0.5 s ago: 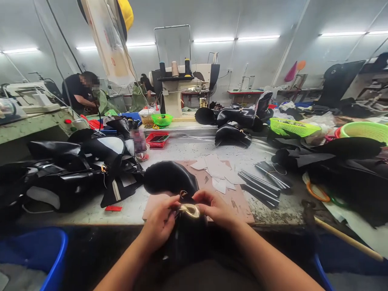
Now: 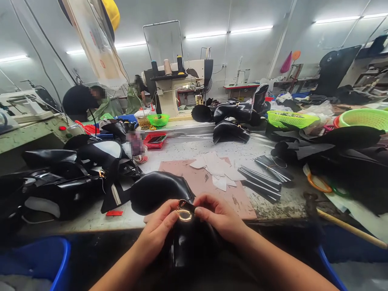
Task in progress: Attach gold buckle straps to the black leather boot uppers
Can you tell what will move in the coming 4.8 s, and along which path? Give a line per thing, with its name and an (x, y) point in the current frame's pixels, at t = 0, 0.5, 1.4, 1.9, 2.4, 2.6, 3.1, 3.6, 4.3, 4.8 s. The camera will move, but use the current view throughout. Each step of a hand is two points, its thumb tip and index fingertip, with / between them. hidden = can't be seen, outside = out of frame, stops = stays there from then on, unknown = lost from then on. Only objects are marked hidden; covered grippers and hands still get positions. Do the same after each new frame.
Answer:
black leather boot upper with gold buckle straps: (179, 210) (154, 221) (160, 215) (182, 219) (190, 219) (191, 214) (189, 209) (193, 210) (188, 200) (186, 197)
left hand: (177, 211)/(181, 207) (148, 246)/(150, 239) (191, 235)/(199, 232) (178, 247)/(189, 241) (190, 248)/(195, 241) (192, 240)/(194, 236) (193, 237)/(189, 235) (202, 238)/(205, 227) (201, 226)/(197, 223) (199, 221)/(191, 220)
right hand: (194, 210)/(195, 209) (163, 237)/(158, 240) (186, 252)/(178, 261) outside (226, 233)/(225, 228) (212, 209)/(215, 207) (208, 204)/(208, 203) (215, 238)/(219, 240) (204, 209)/(201, 205) (200, 209)/(195, 212)

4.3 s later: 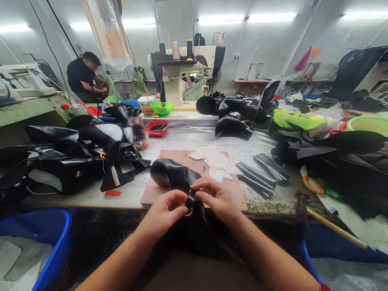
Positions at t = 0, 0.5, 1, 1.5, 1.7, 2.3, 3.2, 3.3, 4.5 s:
black leather boot upper with gold buckle straps: (184, 184) (182, 181) (181, 190) (183, 189) (186, 191) (190, 190) (191, 191) (190, 190) (191, 187)
left hand: (193, 208)/(190, 205) (192, 204)/(184, 203) (197, 228)/(192, 218) (195, 221)/(189, 215) (186, 214)/(176, 205) (193, 217)/(191, 210) (197, 215)/(195, 214) (197, 212)/(194, 213) (198, 212)/(196, 207)
right hand: (198, 193)/(196, 190) (194, 193)/(188, 195) (196, 208)/(197, 205) (202, 226)/(194, 225) (212, 235)/(208, 244) (206, 218)/(205, 217) (207, 212)/(201, 212) (209, 220)/(203, 217) (202, 215)/(206, 218)

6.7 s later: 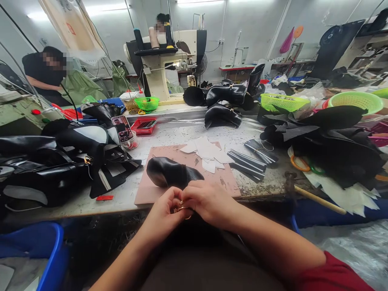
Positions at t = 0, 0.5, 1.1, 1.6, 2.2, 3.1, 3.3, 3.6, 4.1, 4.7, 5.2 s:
black leather boot upper with gold buckle straps: (181, 179) (179, 182) (183, 182) (183, 182) (184, 186) (185, 185) (184, 185) (183, 184) (183, 189) (185, 188) (187, 192)
left hand: (192, 210)/(185, 203) (189, 212)/(186, 213) (188, 215)/(189, 212) (190, 215)/(186, 213) (191, 210)/(191, 212) (185, 203)/(188, 204) (184, 204)/(186, 203) (183, 202)/(181, 201) (192, 220)/(191, 220) (193, 218)/(187, 219) (191, 211)/(190, 216)
right hand: (186, 200)/(186, 206) (193, 203)/(189, 198) (193, 217)/(197, 218) (191, 221)/(197, 221) (197, 215)/(195, 212) (195, 221)/(196, 223) (193, 219)/(189, 218) (192, 209)/(198, 215) (196, 212)/(198, 216) (198, 219)/(197, 205) (205, 196)/(207, 197)

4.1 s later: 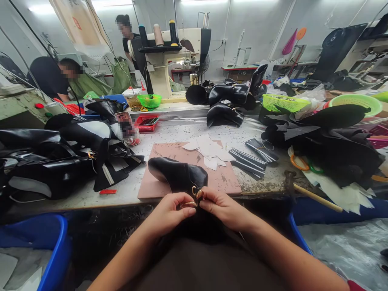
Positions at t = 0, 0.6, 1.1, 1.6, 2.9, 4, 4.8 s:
black leather boot upper with gold buckle straps: (187, 182) (189, 181) (191, 184) (190, 182) (175, 170) (198, 178) (180, 196)
black strip with white tape: hidden hidden hidden hidden hidden (241, 154) (191, 173)
left hand: (196, 210)/(194, 211) (196, 209)/(191, 210) (195, 202)/(193, 207) (197, 204)/(190, 209) (157, 177)/(159, 182) (188, 174)/(195, 172) (190, 176)/(194, 179)
right hand: (200, 203)/(201, 207) (202, 209)/(200, 196) (208, 188)/(210, 189) (201, 208)/(206, 211) (219, 171)/(195, 164) (233, 158)/(231, 156) (194, 172)/(191, 175)

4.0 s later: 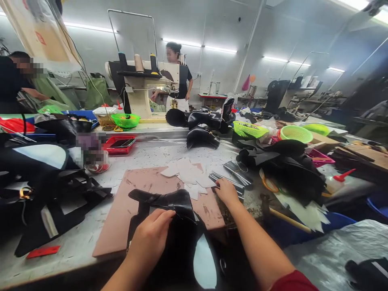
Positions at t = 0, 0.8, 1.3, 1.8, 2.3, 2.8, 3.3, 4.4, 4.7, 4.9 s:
black leather boot upper with gold buckle straps: (179, 230) (153, 278) (153, 278) (153, 278) (153, 278) (153, 278) (166, 257) (145, 253) stops
black strip with white tape: (223, 183) (171, 225) (163, 231) (166, 230) (164, 236) (166, 238) (122, 247) (127, 257) (125, 259) (131, 262)
left hand: (167, 220)/(176, 215) (169, 229)/(175, 231) (162, 240)/(171, 239) (162, 232)/(162, 233) (164, 240)/(170, 241) (166, 244)/(166, 245) (94, 238)/(90, 236) (113, 248)/(118, 240) (109, 249)/(117, 238) (114, 239)/(120, 240)
right hand: (216, 187)/(213, 185) (174, 225)/(171, 229) (167, 233)/(162, 242) (180, 235)/(175, 234) (170, 234)/(162, 240) (176, 233)/(171, 240) (223, 243)/(217, 258) (155, 257)/(161, 249) (154, 257)/(160, 245) (153, 254)/(158, 248)

